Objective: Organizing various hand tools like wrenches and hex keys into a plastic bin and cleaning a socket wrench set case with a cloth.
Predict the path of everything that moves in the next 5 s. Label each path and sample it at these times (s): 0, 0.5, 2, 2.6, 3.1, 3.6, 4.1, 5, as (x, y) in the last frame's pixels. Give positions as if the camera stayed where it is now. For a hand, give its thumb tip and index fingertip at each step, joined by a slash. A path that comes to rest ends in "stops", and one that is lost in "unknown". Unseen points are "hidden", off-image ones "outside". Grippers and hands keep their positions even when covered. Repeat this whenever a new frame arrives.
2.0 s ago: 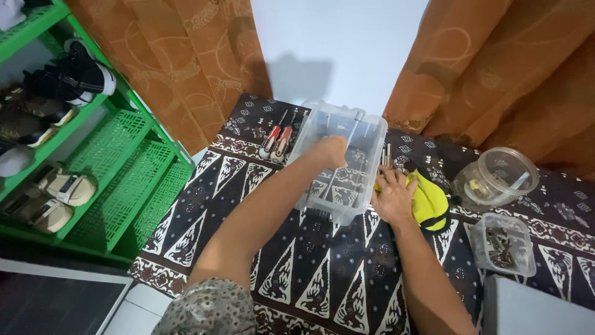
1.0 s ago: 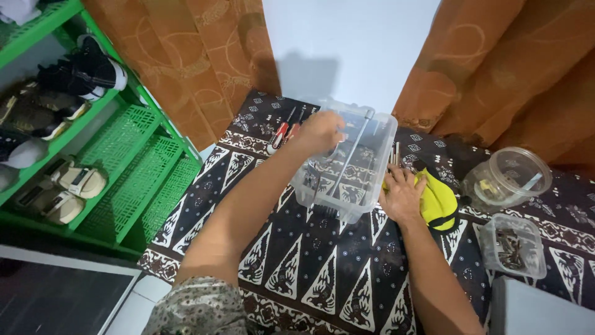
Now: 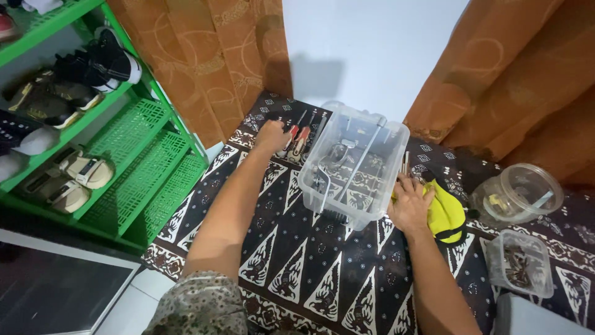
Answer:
red-handled screwdriver: (292, 134) (287, 129) hidden hidden (370, 199) (367, 193) stops
red-handled screwdriver: (302, 139) (302, 139) (302, 139) (302, 139) (302, 139) (302, 139) (302, 139) (344, 128)
left hand: (292, 134)/(285, 129) (286, 134)/(279, 128) (362, 188)/(362, 184) (361, 197)/(360, 190) (361, 211)/(364, 202) (365, 173)/(366, 174) (300, 148)/(290, 141) (336, 146)/(342, 122)

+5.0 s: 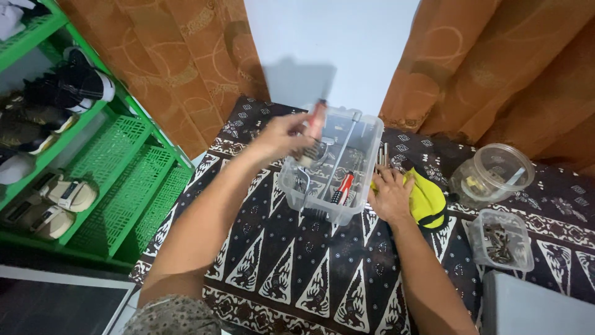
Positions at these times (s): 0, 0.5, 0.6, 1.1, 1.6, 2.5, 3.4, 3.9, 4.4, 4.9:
red-handled screwdriver: (316, 124) (349, 166) (347, 170) (346, 180) (345, 193) (329, 180) stops
hex key set in yellow holder: (381, 163) (381, 163) (381, 163) (381, 163) (381, 163) (381, 163) (381, 163) (374, 184) (378, 187) (389, 184)
bent metal tool with black grip: (306, 189) hidden hidden hidden hidden (318, 198) (310, 199) stops
left hand: (311, 142)/(316, 118) (345, 185)/(340, 168) (345, 186)/(343, 165) (342, 189)/(342, 181) (331, 199)/(339, 183) (329, 198)/(337, 188) (319, 148)/(323, 136) (306, 145)/(312, 127) (324, 227)/(336, 192) (315, 194)/(318, 180)
right hand: (366, 189)/(372, 176) (366, 188)/(372, 176) (367, 188)/(371, 176) (365, 189)/(371, 176) (365, 190)/(371, 178) (365, 191)/(371, 177) (381, 180)/(390, 177) (365, 188)/(392, 188) (372, 194)/(390, 183) (397, 182)/(398, 180)

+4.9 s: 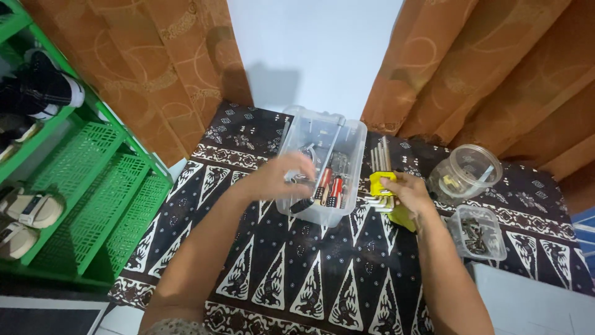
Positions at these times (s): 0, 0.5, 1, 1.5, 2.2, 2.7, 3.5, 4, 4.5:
hex key set in yellow holder: (381, 181) (378, 163) (326, 168) (314, 174) stops
left hand: (309, 195)/(310, 181) (292, 149)/(298, 141) (290, 148)/(295, 136) (293, 148)/(298, 136) (293, 147)/(297, 133) (291, 147)/(295, 134) (280, 168)/(287, 144) (274, 159)/(278, 145) (261, 153)/(261, 146)
right hand: (383, 181)/(384, 178) (388, 162)/(386, 155) (326, 167)/(335, 150) (309, 175)/(317, 160) (307, 180)/(316, 169) (351, 156)/(365, 131) (343, 178)/(339, 164) (335, 175)/(333, 162) (357, 173)/(356, 163)

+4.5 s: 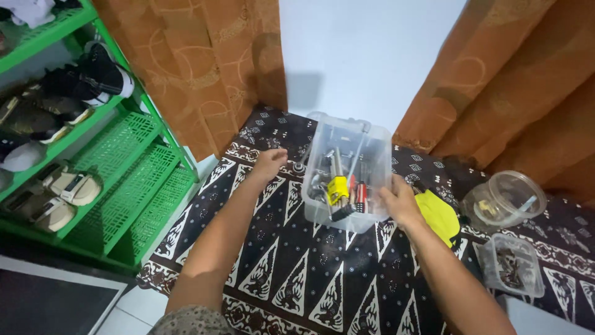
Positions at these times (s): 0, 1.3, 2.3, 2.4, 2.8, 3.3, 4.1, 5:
dark steel socket wrench: (305, 155) (308, 126) (380, 144) (386, 145) (397, 152) (401, 158) (334, 173) (329, 173)
left hand: (286, 158)/(287, 151) (301, 138)/(308, 134) (372, 171)/(373, 145) (378, 174)/(377, 142) (384, 183)/(371, 126) (351, 153)/(354, 125) (321, 141)/(328, 124) (320, 143)/(321, 128)
right hand: (381, 189)/(382, 179) (391, 185)/(395, 179) (404, 166)/(401, 162) (397, 166)/(395, 161) (391, 165)/(386, 157) (391, 164)/(392, 169) (337, 174)/(342, 171) (368, 157)/(373, 144)

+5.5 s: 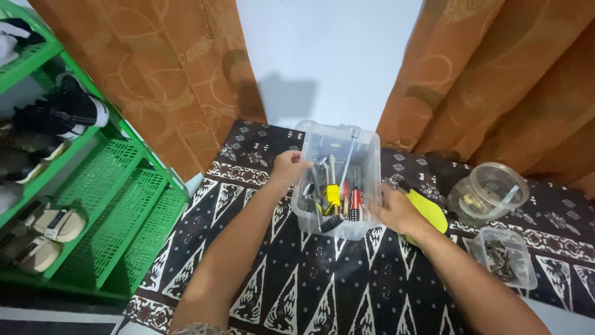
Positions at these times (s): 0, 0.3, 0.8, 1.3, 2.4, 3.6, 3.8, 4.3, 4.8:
clear plastic bin: (337, 180) (332, 174) (299, 159) (283, 139) (279, 131) (277, 133) (287, 127) stops
left hand: (309, 163)/(306, 157) (304, 163)/(299, 166) (273, 154)/(270, 161) (259, 141)/(262, 151) (259, 133)/(262, 143) (259, 134)/(260, 144) (258, 136)/(260, 144) (336, 198)/(336, 183) (388, 227)/(388, 205)
right hand: (367, 206)/(374, 194) (369, 180)/(368, 175) (359, 186)/(358, 176) (327, 170)/(328, 158) (347, 196)/(349, 184) (329, 218)/(332, 193) (328, 216)/(337, 189) (353, 214)/(369, 192) (502, 265)/(502, 243)

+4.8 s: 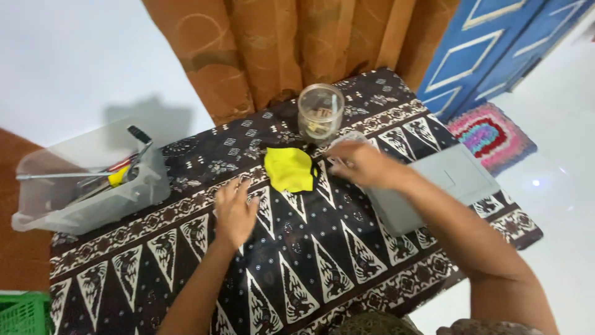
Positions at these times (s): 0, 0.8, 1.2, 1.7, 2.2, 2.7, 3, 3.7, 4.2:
gray socket set case: (437, 186) (432, 186) (426, 197) (335, 219) (290, 225) (290, 221) (296, 215) stops
small square tub of metal parts: (354, 144) (354, 144) (354, 144) (354, 144) (354, 144) (361, 147) (395, 127) (406, 122) (406, 122)
round clear plastic jar: (320, 113) (320, 113) (320, 113) (320, 113) (320, 113) (320, 113) (320, 113) (323, 112) (363, 87)
left hand: (257, 200)/(246, 182) (385, 205)/(363, 188) (380, 221)/(359, 196) (286, 240)/(273, 215) (258, 262)/(225, 224) (272, 274)/(239, 215) (275, 265)/(240, 211) (265, 271)/(260, 198) (268, 266)/(257, 198)
right hand: (334, 171)/(327, 154) (477, 163)/(480, 168) (476, 179)/(478, 183) (389, 209)/(394, 217) (352, 194)/(352, 178) (384, 165)/(377, 161) (413, 146)/(406, 142) (331, 132)/(325, 110) (371, 95)/(365, 90)

